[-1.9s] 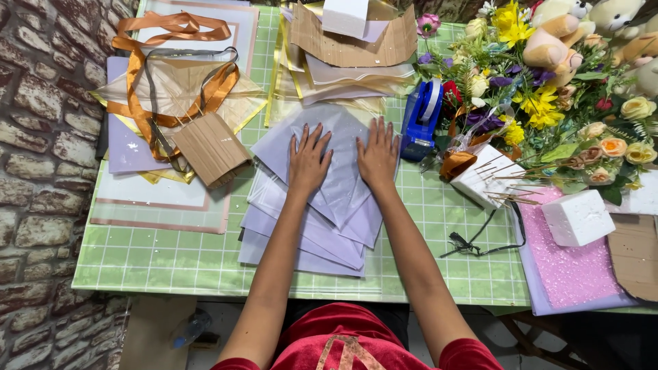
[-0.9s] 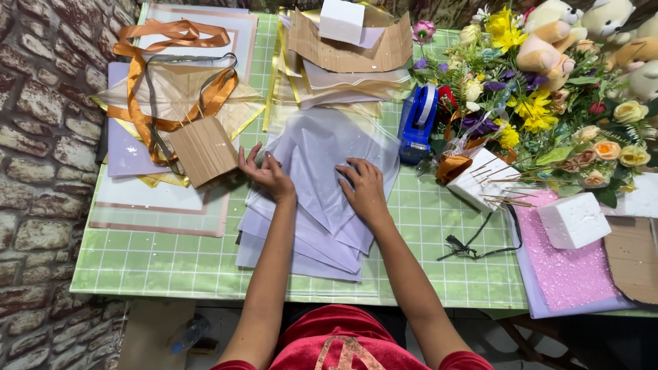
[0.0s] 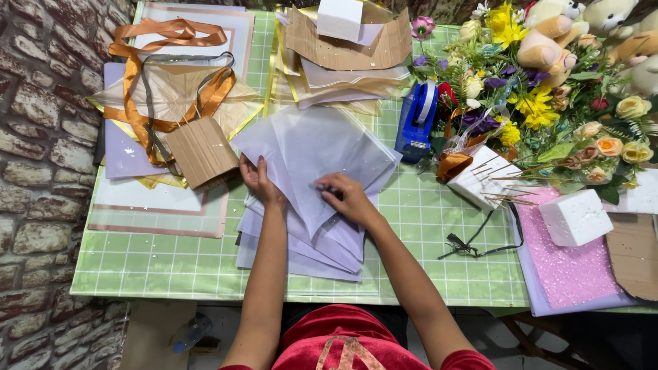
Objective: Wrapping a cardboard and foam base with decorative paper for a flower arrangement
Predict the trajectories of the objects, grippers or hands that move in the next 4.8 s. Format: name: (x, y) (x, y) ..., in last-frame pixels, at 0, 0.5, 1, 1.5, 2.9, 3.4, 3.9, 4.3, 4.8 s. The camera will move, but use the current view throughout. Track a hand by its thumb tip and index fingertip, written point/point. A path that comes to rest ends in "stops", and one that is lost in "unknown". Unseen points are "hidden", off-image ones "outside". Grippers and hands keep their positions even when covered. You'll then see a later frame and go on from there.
translucent lavender wrapping sheet: (317, 162) (314, 162) (313, 163) (321, 165) (325, 165) (325, 164) (330, 166) stops
left hand: (265, 157)/(246, 150) (265, 157)/(248, 151) (261, 157)/(247, 152) (267, 163)/(266, 143) (325, 164)/(320, 144) (315, 169)/(322, 144) (328, 172)/(330, 153) (329, 176)/(334, 153) (338, 180)/(336, 157)
right hand: (323, 195)/(317, 185) (332, 184)/(327, 164) (341, 170)/(361, 144) (339, 173)/(354, 142) (355, 171)/(356, 153) (334, 177)/(338, 157) (347, 176)/(346, 157) (345, 176)/(347, 157) (352, 169)/(351, 155)

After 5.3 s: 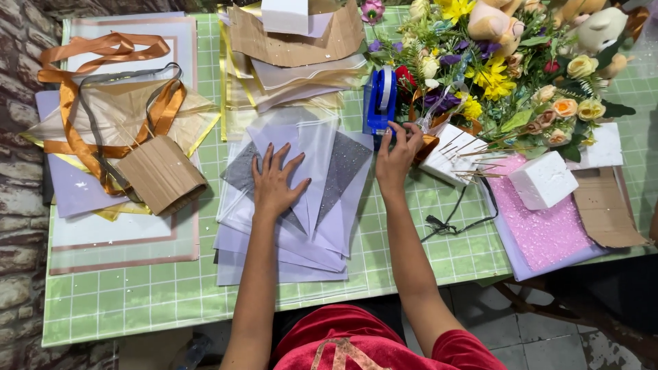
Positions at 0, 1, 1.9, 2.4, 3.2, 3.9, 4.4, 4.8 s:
right hand: (388, 132)/(389, 124) (383, 149)/(384, 154) (390, 148)/(390, 152) (300, 119)/(300, 117) (295, 124)/(303, 127) (297, 129)/(301, 117) (300, 128)/(316, 110) (296, 126)/(320, 123)

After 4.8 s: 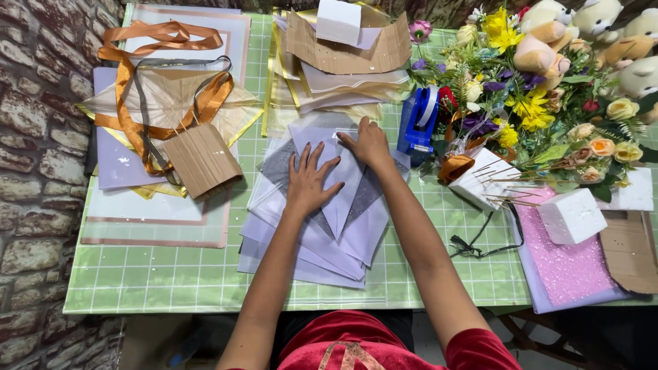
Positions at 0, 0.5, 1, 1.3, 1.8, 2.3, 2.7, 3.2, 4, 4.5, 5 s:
translucent lavender wrapping sheet: (334, 168) (334, 168) (341, 161) (341, 162) (342, 156) (342, 158) stops
left hand: (343, 184)/(339, 159) (337, 178)/(330, 172) (348, 190)/(335, 156) (350, 194)/(344, 167) (351, 194)/(346, 165) (350, 194)/(346, 166) (350, 194)/(345, 166) (350, 194)/(346, 166) (349, 210)/(345, 166) (350, 210)/(342, 164) (350, 209)/(341, 164)
right hand: (338, 133)/(361, 132) (340, 197)/(348, 157) (349, 185)/(349, 171) (350, 185)/(350, 171) (437, 141)/(440, 133) (428, 137)/(425, 140) (429, 156)/(426, 158) (423, 163)/(423, 163) (348, 184)/(339, 181) (347, 191)/(335, 166) (341, 193)/(334, 167)

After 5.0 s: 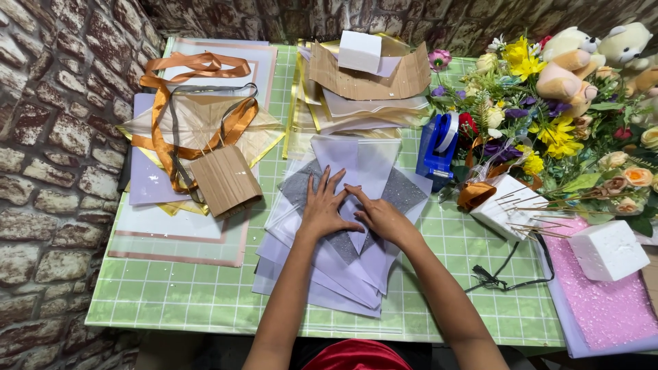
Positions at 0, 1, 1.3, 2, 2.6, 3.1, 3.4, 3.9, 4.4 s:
translucent lavender wrapping sheet: (357, 185) (356, 183) (357, 183) (350, 189) (355, 183) (368, 180) (368, 179) (371, 186) (354, 173)
left hand: (364, 233)/(356, 186) (365, 233)/(360, 189) (366, 225)/(359, 187) (324, 182)/(317, 166) (322, 188)/(317, 186) (330, 186)/(326, 169) (331, 187)/(327, 169) (347, 193)/(347, 184) (340, 219)/(343, 173)
right hand: (356, 216)/(350, 189) (356, 217)/(367, 181) (358, 212)/(373, 182) (381, 198)/(386, 181) (386, 195)/(403, 176) (394, 193)/(407, 178) (395, 193)/(407, 178) (397, 191)/(413, 175) (357, 225)/(346, 205)

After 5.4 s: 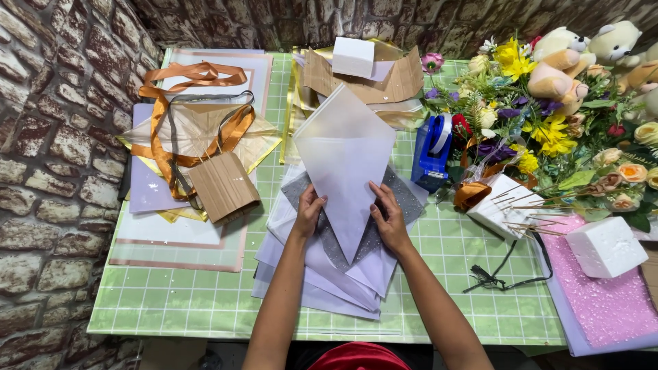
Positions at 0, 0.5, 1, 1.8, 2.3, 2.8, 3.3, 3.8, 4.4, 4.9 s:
translucent lavender wrapping sheet: (345, 164) (349, 162) (354, 173) (359, 174) (360, 172) (365, 172) (361, 164) (360, 164) (392, 163) (402, 170)
cardboard-wrapped foam base: (223, 187) (223, 187) (223, 187) (223, 187) (229, 181) (315, 166) (355, 174) (347, 174) (328, 177) (327, 178)
left hand: (327, 196)/(327, 181) (323, 192)/(302, 164) (329, 190)/(322, 170) (276, 183)/(246, 188) (262, 186)/(221, 193) (295, 191)/(303, 173) (348, 202)/(338, 178) (341, 203)/(338, 178) (356, 213)/(335, 189) (300, 187)/(293, 169)
right hand: (372, 205)/(370, 184) (373, 206)/(374, 184) (380, 196)/(387, 176) (377, 197)/(383, 178) (377, 196)/(382, 178) (379, 196)/(383, 179) (382, 198)/(390, 181) (382, 197)/(387, 182) (392, 199)/(410, 176) (402, 209)/(430, 188)

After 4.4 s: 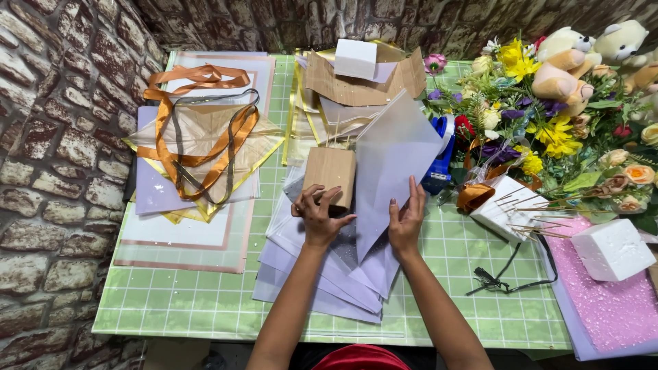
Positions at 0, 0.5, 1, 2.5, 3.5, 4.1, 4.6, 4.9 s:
translucent lavender wrapping sheet: (394, 164) (403, 171) (360, 182) (364, 171) (360, 164) (366, 166) stops
cardboard-wrapped foam base: (329, 179) (329, 179) (321, 192) hidden hidden (362, 211) stops
left hand: (357, 215)/(336, 190) (301, 188)/(294, 170) (324, 208)/(315, 183) (347, 202)/(341, 179) (339, 200)/(332, 179) (343, 198)/(338, 177) (345, 199)/(348, 183) (345, 199)/(345, 180)
right hand: (394, 201)/(411, 178) (403, 211)/(431, 190) (376, 216)/(387, 188) (373, 197)/(388, 172) (376, 190)/(393, 162) (384, 195)/(402, 170) (386, 196)/(396, 174) (385, 196)/(395, 175)

